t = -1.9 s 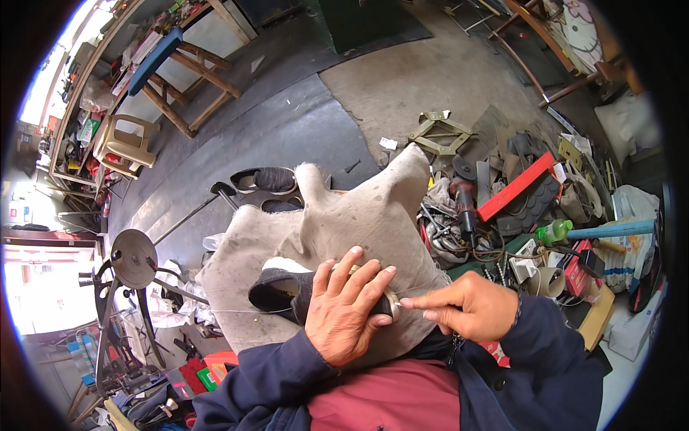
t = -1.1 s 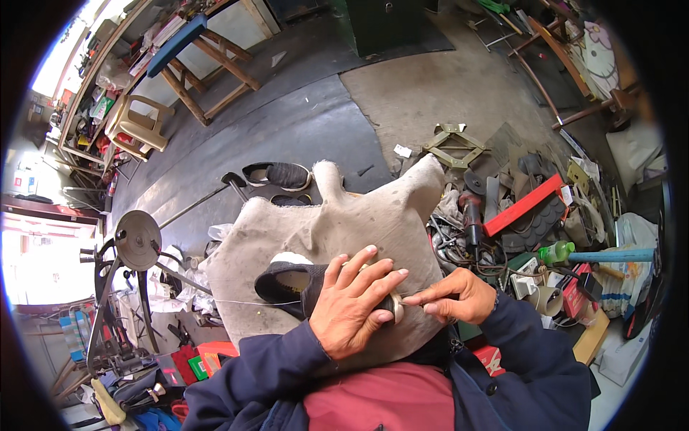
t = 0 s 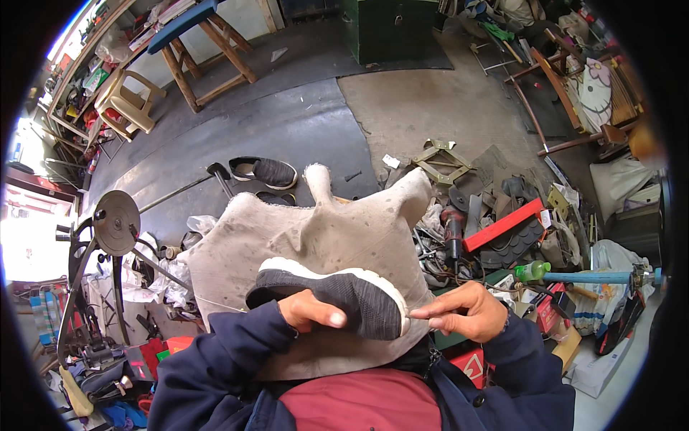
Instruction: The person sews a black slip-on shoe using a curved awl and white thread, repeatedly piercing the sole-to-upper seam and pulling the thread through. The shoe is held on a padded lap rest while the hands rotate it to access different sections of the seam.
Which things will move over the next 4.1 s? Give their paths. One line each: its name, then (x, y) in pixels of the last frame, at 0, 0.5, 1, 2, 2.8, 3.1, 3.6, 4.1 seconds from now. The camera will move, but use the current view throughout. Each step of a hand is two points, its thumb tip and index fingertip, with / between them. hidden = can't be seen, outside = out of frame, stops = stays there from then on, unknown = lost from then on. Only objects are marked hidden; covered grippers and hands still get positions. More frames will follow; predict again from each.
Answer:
black slip-on shoe: (332, 293) (298, 289) (306, 289) (305, 280) (337, 293) (330, 291) (297, 316) (333, 305)
curved awl: (424, 316) (404, 307) (407, 311) (405, 307) (438, 289) (439, 284) (436, 286) (434, 289)
white thread: (221, 305) (221, 305) (221, 305) (221, 305) (221, 305) (220, 306) (198, 326) (222, 310)
left hand: (344, 319)/(370, 294) (363, 331)/(372, 314) (382, 316)/(383, 317) (385, 306)/(378, 312) (346, 287)/(349, 292) (309, 303)/(308, 298) (277, 312)/(282, 320) (354, 289)/(372, 300)
right hand: (432, 326)/(414, 315) (411, 320)/(394, 307) (412, 322)/(394, 310) (400, 313)/(389, 300) (431, 292)/(426, 294) (437, 290)/(432, 287) (435, 294)/(429, 289) (427, 297)/(425, 294)

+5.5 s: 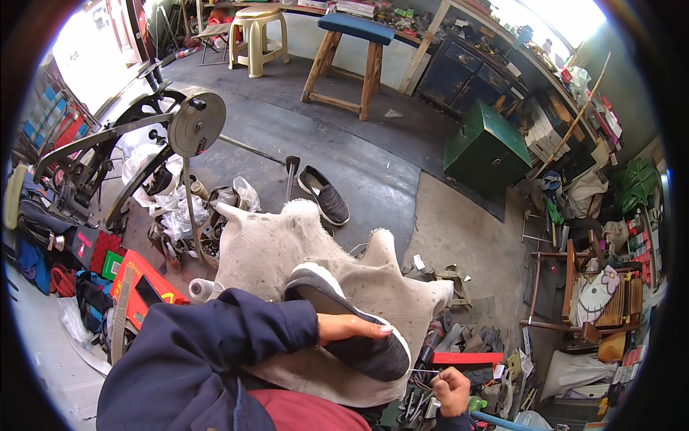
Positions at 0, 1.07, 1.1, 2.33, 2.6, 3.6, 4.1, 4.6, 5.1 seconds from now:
curved awl: (435, 372) (417, 377) stops
left hand: (394, 330)/(393, 340) (394, 333)/(386, 351) (393, 331)/(383, 350) (379, 351)/(384, 349) (375, 355)/(373, 347) (381, 360)/(374, 351) (378, 362)/(375, 348) (374, 362)/(378, 349) (359, 351)/(362, 346)
right hand: (433, 381)/(439, 380) (398, 372)/(411, 377) (398, 372)/(410, 377) (403, 369)/(413, 374) stops

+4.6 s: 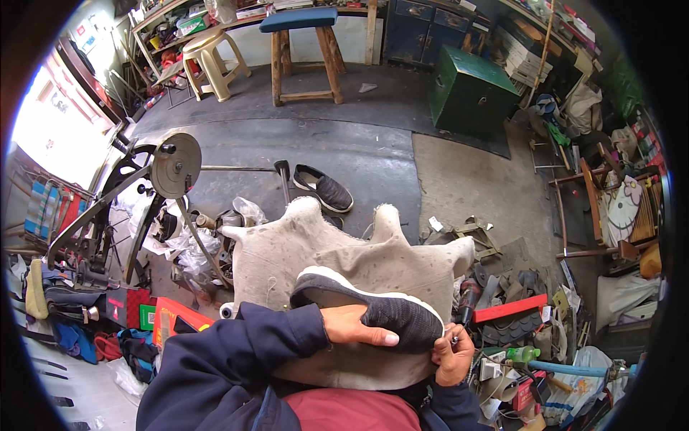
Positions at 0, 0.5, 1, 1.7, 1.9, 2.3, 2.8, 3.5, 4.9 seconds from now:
black slip-on shoe: (375, 311) (374, 312) (378, 315) (379, 326) (378, 324) (380, 324) stops
curved awl: (454, 340) (453, 340) (453, 338) (463, 330) stops
left hand: (396, 342)/(405, 327) (381, 334)/(386, 327) (357, 337)/(388, 335) (366, 341)/(383, 337) (365, 341)/(381, 338) (368, 343)/(386, 338) (379, 341)/(394, 334) (389, 342)/(403, 335) (392, 340)/(406, 335)
right hand: (436, 340)/(446, 345) (437, 340)/(445, 345) (438, 337)/(444, 341) (452, 328)/(455, 331) (452, 328)/(454, 332) (452, 329)/(455, 333) (453, 329)/(459, 334) (456, 329)/(462, 333) (459, 327)/(464, 332)

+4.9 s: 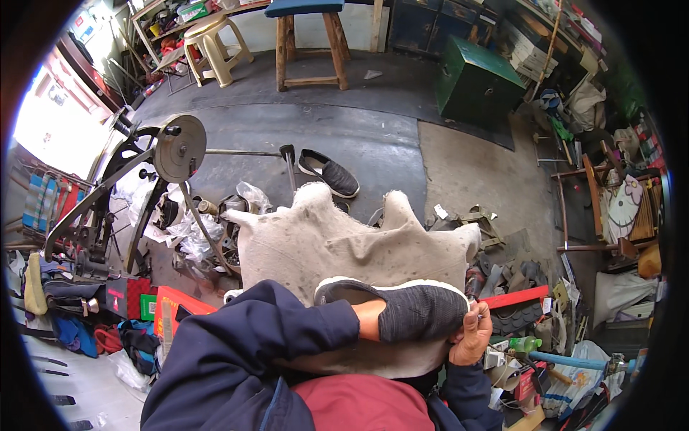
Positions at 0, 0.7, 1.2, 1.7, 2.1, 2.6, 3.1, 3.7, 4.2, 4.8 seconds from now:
black slip-on shoe: (396, 310) (392, 311) (391, 312) (389, 312) (398, 316) (401, 316) (396, 316) (413, 300) (400, 291) (407, 311)
left hand: (403, 327)/(416, 322) (387, 329)/(403, 321) (381, 328)/(396, 324) (381, 314)/(396, 317) (405, 311)/(426, 312) (407, 311)/(424, 314) (399, 333)/(410, 330) (412, 318)/(423, 309) (405, 315)/(419, 308) (362, 324)/(366, 320)
right hand: (471, 313)/(475, 319) (466, 316)/(471, 321) (465, 317)/(470, 322) (464, 316)/(469, 321) (475, 315)/(476, 319) (476, 313)/(477, 317) (470, 312)/(475, 319) (480, 307)/(470, 305) (475, 300)/(468, 304) (478, 299)/(470, 299)

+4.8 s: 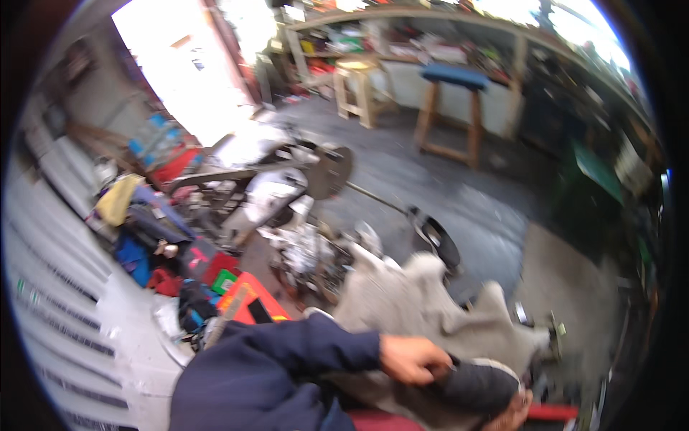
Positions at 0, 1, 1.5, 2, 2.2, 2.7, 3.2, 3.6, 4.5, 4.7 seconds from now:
black slip-on shoe: (463, 383) (453, 377) (455, 377) (456, 380) (458, 379) (455, 380) (452, 381) (450, 378) (468, 375) (466, 371)
white thread: hidden (400, 368) (400, 368) (418, 383) (413, 382) (418, 386) (441, 376) (385, 343) (425, 352) (431, 352)
left hand: (426, 379)/(430, 377) (489, 266)/(489, 271) (471, 291)/(478, 282) (407, 387)/(415, 378) (407, 371)/(408, 369) (399, 384)/(410, 380) (401, 339)/(402, 355) (324, 272)/(320, 285) (491, 412)/(524, 379) (486, 412)/(527, 379)
right hand: (520, 393)/(514, 392) (508, 399)/(506, 405) (500, 396)/(502, 404) (508, 397)/(514, 401) (511, 398)/(516, 402) (514, 400)/(515, 403) (515, 399)/(517, 402) (506, 396)/(515, 396) (516, 406)/(519, 400) (517, 408)/(514, 404)

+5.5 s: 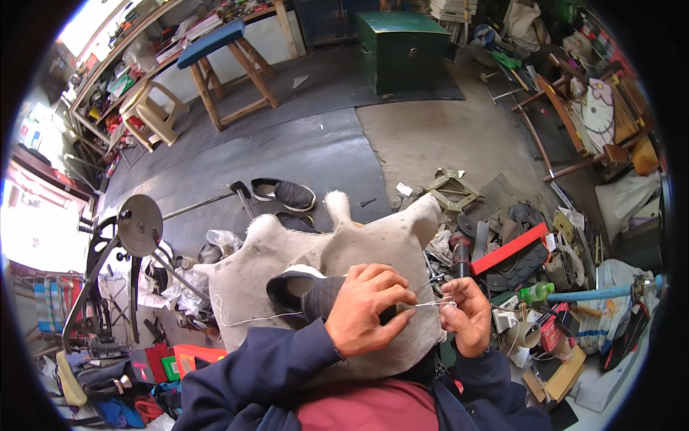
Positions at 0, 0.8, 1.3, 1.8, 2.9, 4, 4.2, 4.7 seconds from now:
black slip-on shoe: (328, 296) (347, 295) (409, 282) (423, 284) (331, 314) (369, 318) stops
curved awl: (445, 302) (462, 289) hidden hidden (454, 285) (456, 310) (436, 310) (466, 287)
white thread: (267, 317) (310, 310) (391, 303) (410, 316) (251, 331) (414, 277) (417, 274) (430, 277)
left hand: (409, 313)/(414, 296) (301, 282)/(300, 262) (333, 292)/(339, 288) (351, 286)/(353, 285) (378, 338)/(380, 299) (407, 273)/(405, 276) stops
right hand: (447, 309)/(446, 290) (472, 276)/(465, 269) (482, 213)/(461, 211) (473, 204)/(452, 212) (465, 271)/(462, 261) (460, 321)/(454, 305) (448, 324)/(443, 311) (497, 276)/(483, 284)

